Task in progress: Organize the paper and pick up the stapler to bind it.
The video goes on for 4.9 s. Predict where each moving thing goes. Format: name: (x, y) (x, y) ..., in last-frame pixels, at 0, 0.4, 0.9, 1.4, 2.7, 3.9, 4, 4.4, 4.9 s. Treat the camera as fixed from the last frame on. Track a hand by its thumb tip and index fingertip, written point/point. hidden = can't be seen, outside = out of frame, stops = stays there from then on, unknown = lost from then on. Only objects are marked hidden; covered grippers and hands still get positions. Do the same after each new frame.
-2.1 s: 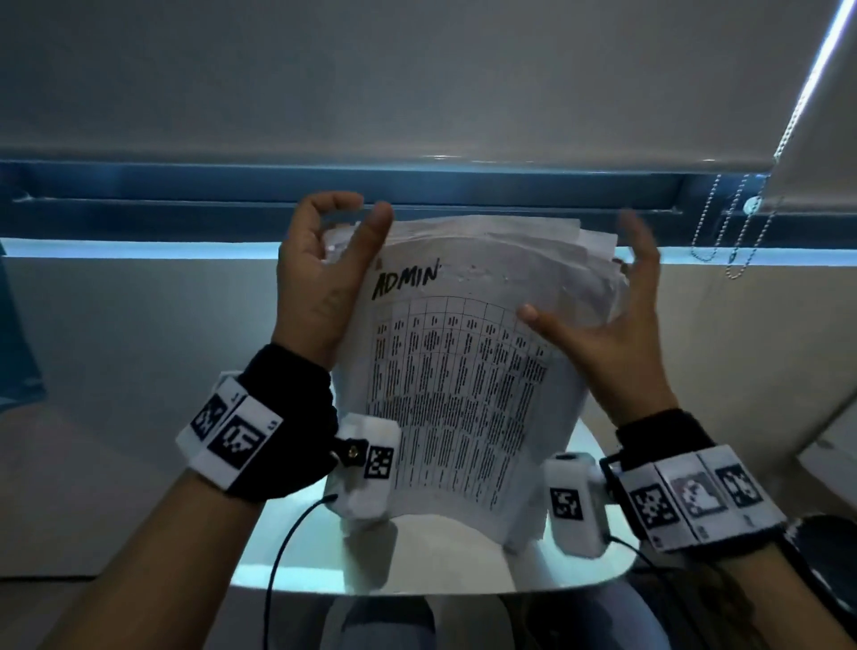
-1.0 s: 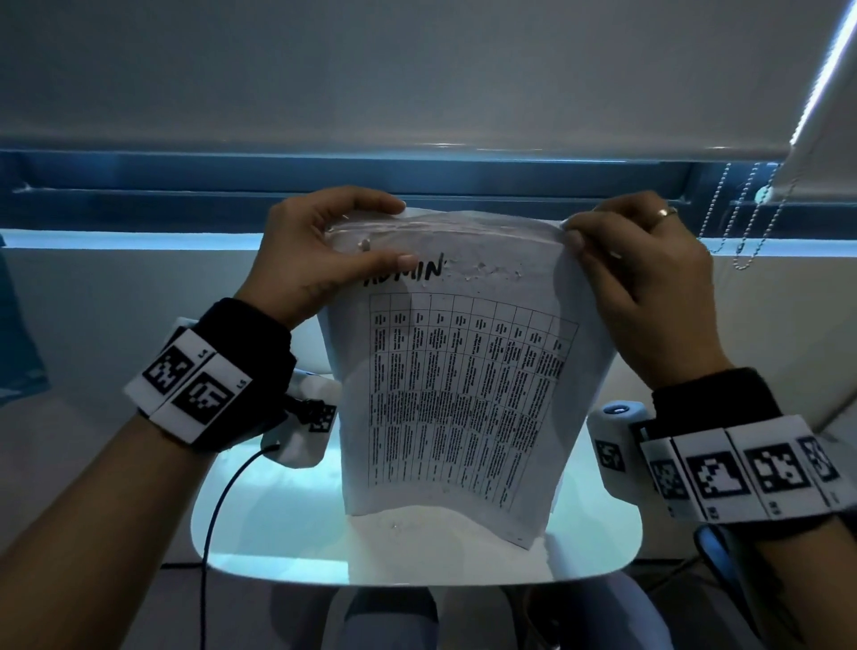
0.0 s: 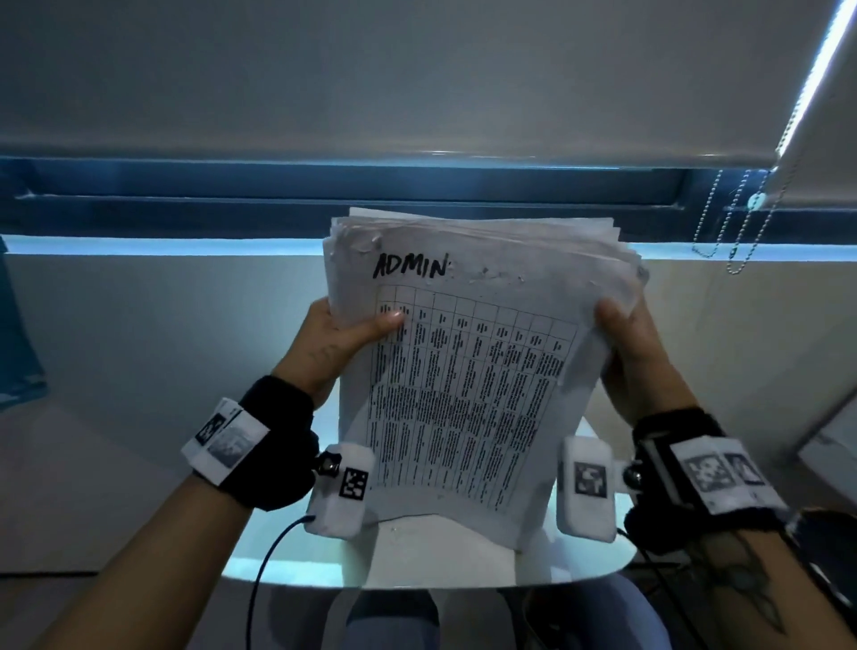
stack of printed papers: (466, 373) (450, 334) (437, 379) (436, 385) (367, 477) (445, 481) (446, 482) (433, 479) (436, 479)
paper set marked ADMIN: (466, 373) (451, 334) (437, 379) (436, 385) (367, 472) (446, 474) (447, 475) (433, 472) (437, 465)
blue and metal stapler: hidden hidden hidden hidden (535, 407) (561, 389) (552, 398) (473, 464) (477, 466)
black staple remover: hidden hidden hidden hidden (465, 429) (527, 418) stops
left hand: (403, 319)/(401, 299) (407, 269)/(388, 243) (349, 224)/(352, 228) (361, 375)/(374, 327) (320, 476)/(308, 480) (400, 474)/(381, 470) (398, 472)/(379, 466) (395, 477)/(354, 426) (394, 441)/(351, 417)
right hand: (585, 293)/(569, 260) (498, 262)/(542, 221) (518, 249)/(534, 195) (518, 259)/(551, 202) (474, 436)/(464, 422) (567, 375)/(565, 391) (553, 387)/(537, 396) (457, 457)/(461, 468) (460, 458)/(463, 465)

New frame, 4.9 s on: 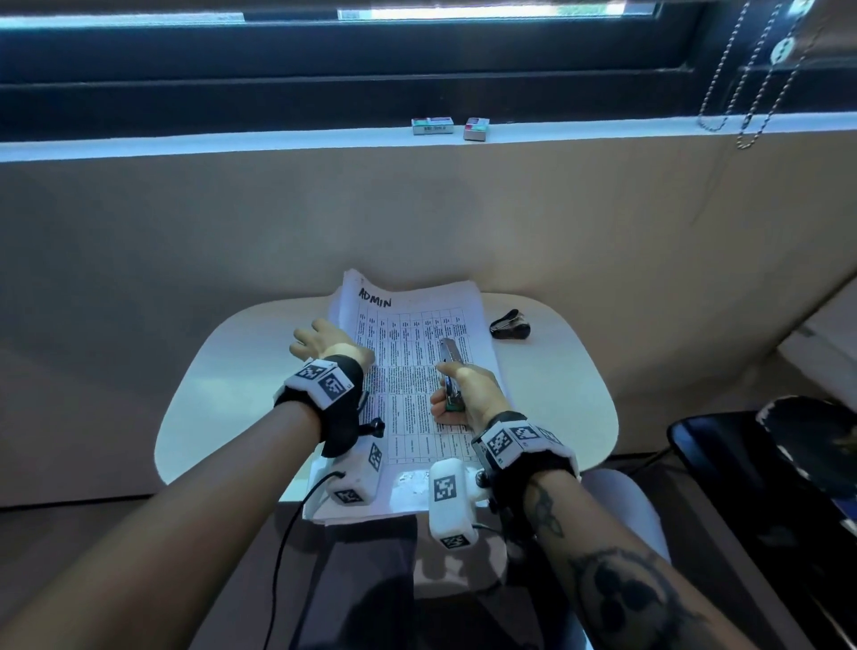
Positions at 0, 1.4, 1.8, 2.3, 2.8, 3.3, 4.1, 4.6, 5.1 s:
paper set marked ADMIN: (412, 378) (402, 230) (387, 223) (361, 203) (388, 233) (383, 237) (279, 233) (138, 467) (165, 429)
blue and metal stapler: (451, 375) (557, 214) (628, 188) outside outside outside (831, 55) (498, 384) (503, 397)
left hand: (367, 357)/(319, 336) (328, 211)/(342, 203) (309, 79)/(314, 81) (359, 98)/(363, 92) (394, 108)/(391, 92) (385, 112)/(384, 98) (244, 32)/(232, 25) (171, 297)/(159, 309) (242, 289)/(218, 276)
right hand: (436, 370)/(439, 376) (517, 213)/(520, 238) (577, 176)/(598, 181) outside outside outside/(445, 25) outside/(747, 64) (492, 399)/(511, 418) (484, 425)/(512, 421)

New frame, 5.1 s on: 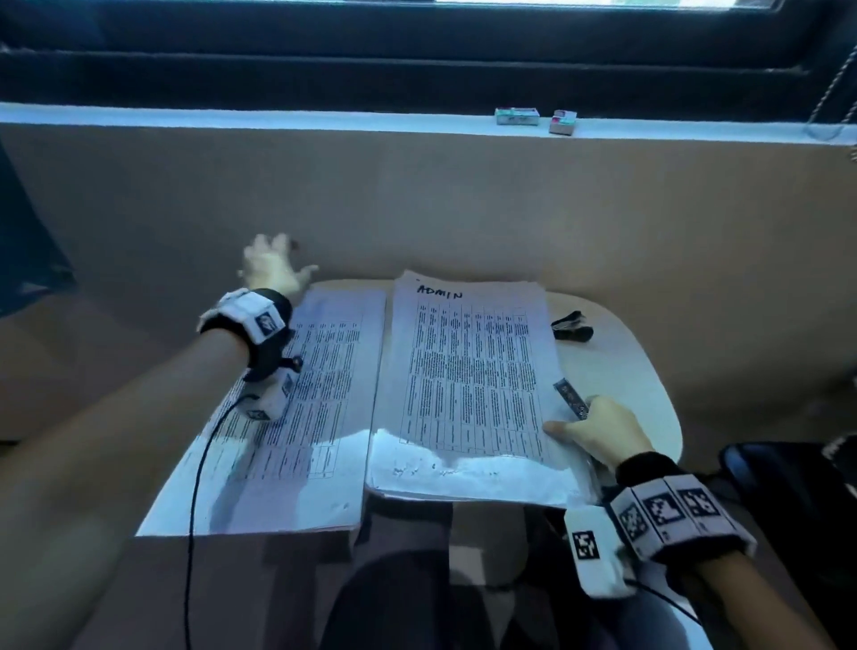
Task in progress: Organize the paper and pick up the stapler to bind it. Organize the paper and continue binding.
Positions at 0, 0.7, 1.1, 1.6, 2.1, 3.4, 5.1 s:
paper set marked ADMIN: (469, 382) (484, 382) (483, 385) (485, 383) (490, 353) (570, 245) (592, 252)
blue and metal stapler: (572, 399) (566, 404) (563, 406) (561, 407) (567, 405) (758, 282) outside
left hand: (315, 266)/(292, 251) (428, 323)/(391, 313) (422, 325)/(397, 317) (433, 338)/(409, 328) (456, 313)/(428, 319) (438, 74)/(464, 85) (543, 44)/(531, 102)
right hand: (542, 425)/(571, 424) (537, 421)/(577, 424) (538, 420)/(575, 421) (538, 419)/(577, 420) (541, 412)/(575, 425) (735, 241)/(754, 253) outside

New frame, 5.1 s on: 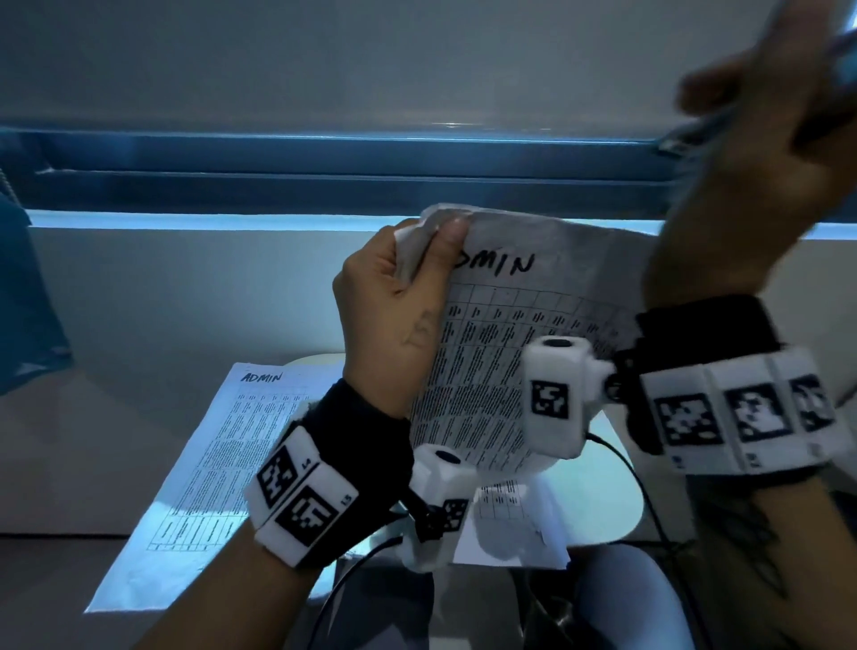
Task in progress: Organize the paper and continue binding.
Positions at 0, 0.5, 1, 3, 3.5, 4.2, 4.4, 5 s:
paper set marked ADMIN: (498, 342) (519, 340) (511, 310) (239, 456) stops
paper set marked 2 ADMIN: hidden hidden hidden (448, 450) (455, 448) (487, 329) (490, 297) (518, 349)
blue and metal stapler: (723, 134) (634, 379) (628, 330) (499, 465) (500, 467) (600, 312) (612, 303) (621, 360)
left hand: (454, 211)/(459, 235) (434, 207)/(447, 211) (419, 332)/(419, 311) (412, 418)/(363, 384) (404, 383)/(389, 382) (419, 291)/(433, 284) (408, 277)/(415, 263) (480, 215)/(468, 219)
right hand: outside (593, 356)/(614, 344) (580, 318)/(605, 326) (474, 469)/(488, 479) (476, 469)/(487, 479) (572, 301)/(575, 308) (584, 288)/(590, 300) (596, 342)/(603, 350)

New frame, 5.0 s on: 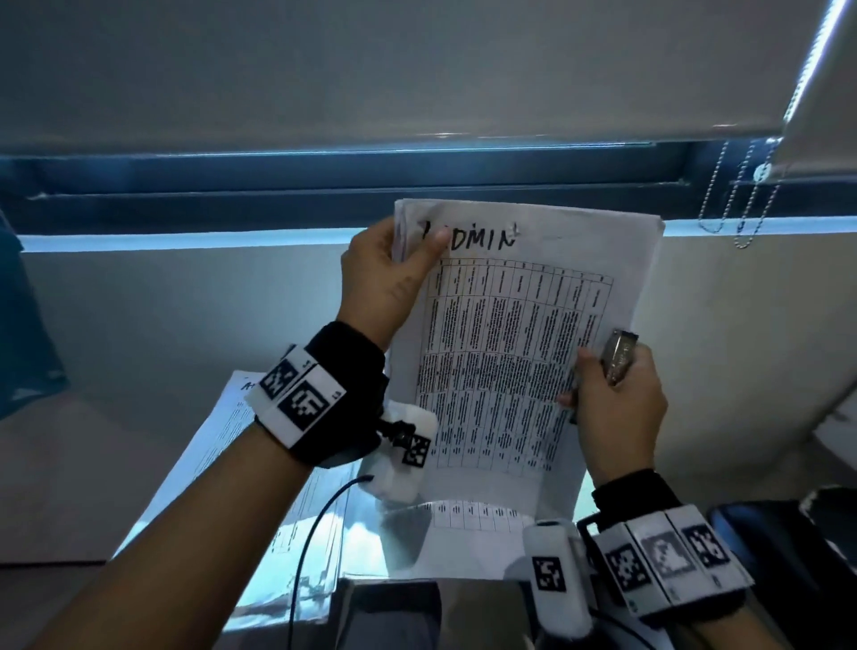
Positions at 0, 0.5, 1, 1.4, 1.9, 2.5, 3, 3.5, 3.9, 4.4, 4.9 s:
paper set marked 2 ADMIN: (509, 355) (494, 346) (479, 359) (487, 358) (486, 358) (507, 376) (490, 361) (321, 431) (246, 491) (266, 488) (266, 488)
blue and metal stapler: (615, 362) (641, 105) (532, 141) (534, 150) (539, 149) (749, 310) (612, 347) (523, 424) (505, 471) stops
left hand: (463, 222)/(452, 226) (458, 244)/(466, 241) (473, 251)/(475, 225) (484, 257)/(491, 231) (485, 260)/(492, 225) (447, 251)/(469, 263) (416, 299)/(415, 290) (287, 378)/(280, 366) (192, 459)/(186, 460) (230, 418)/(195, 389) (401, 432)/(366, 420)
right hand: (589, 344)/(595, 353) (633, 36)/(616, 51) (493, 111)/(495, 144) (480, 128)/(512, 184) (483, 132)/(510, 203) (738, 268)/(743, 277) (572, 334)/(584, 343) (492, 425)/(497, 429) (491, 493)/(498, 492) (487, 490)/(497, 488) (485, 487)/(496, 486)

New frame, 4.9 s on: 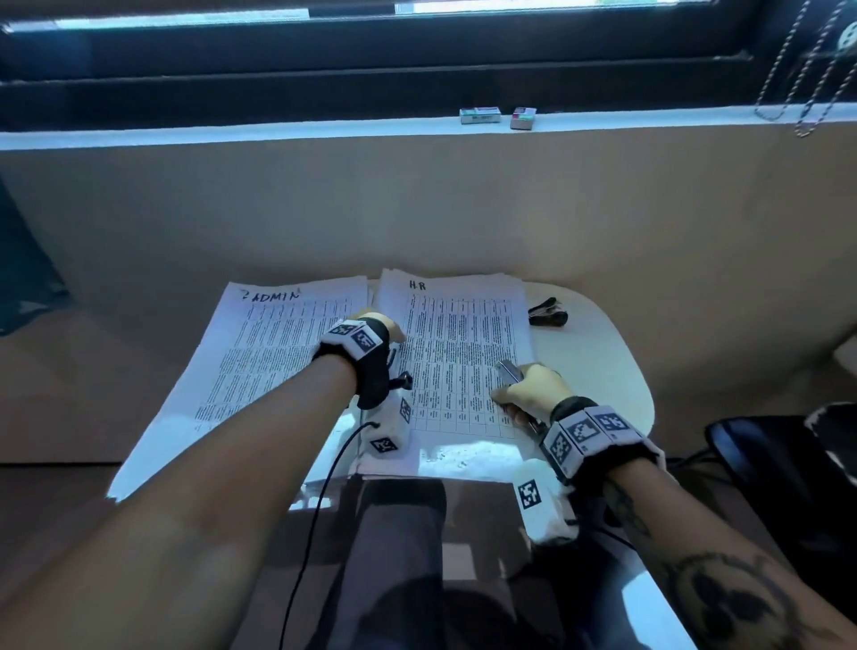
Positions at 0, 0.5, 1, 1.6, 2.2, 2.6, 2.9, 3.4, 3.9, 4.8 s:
paper set marked HR: (455, 369) (476, 361) (477, 358) (486, 341) (447, 285) (503, 172) (537, 177) (569, 242) (568, 191) (556, 210)
blue and metal stapler: (513, 379) (511, 379) (511, 377) (518, 381) (572, 318) (620, 241) (652, 281) (664, 306) outside outside
left hand: (407, 343)/(372, 332) (415, 339)/(388, 333) (422, 328)/(391, 315) (427, 319)/(428, 279) (393, 287)/(393, 288) (420, 249)/(426, 239) (448, 241)/(421, 231) (470, 105)/(460, 97) (484, 91)/(484, 74) (516, 83)/(538, 40)
right hand: (491, 395)/(502, 394) (491, 394)/(505, 392) (493, 395)/(506, 393) (493, 396)/(509, 394) (549, 306)/(557, 314) (583, 223)/(595, 231) (609, 259)/(623, 280) (622, 282)/(634, 298) outside outside

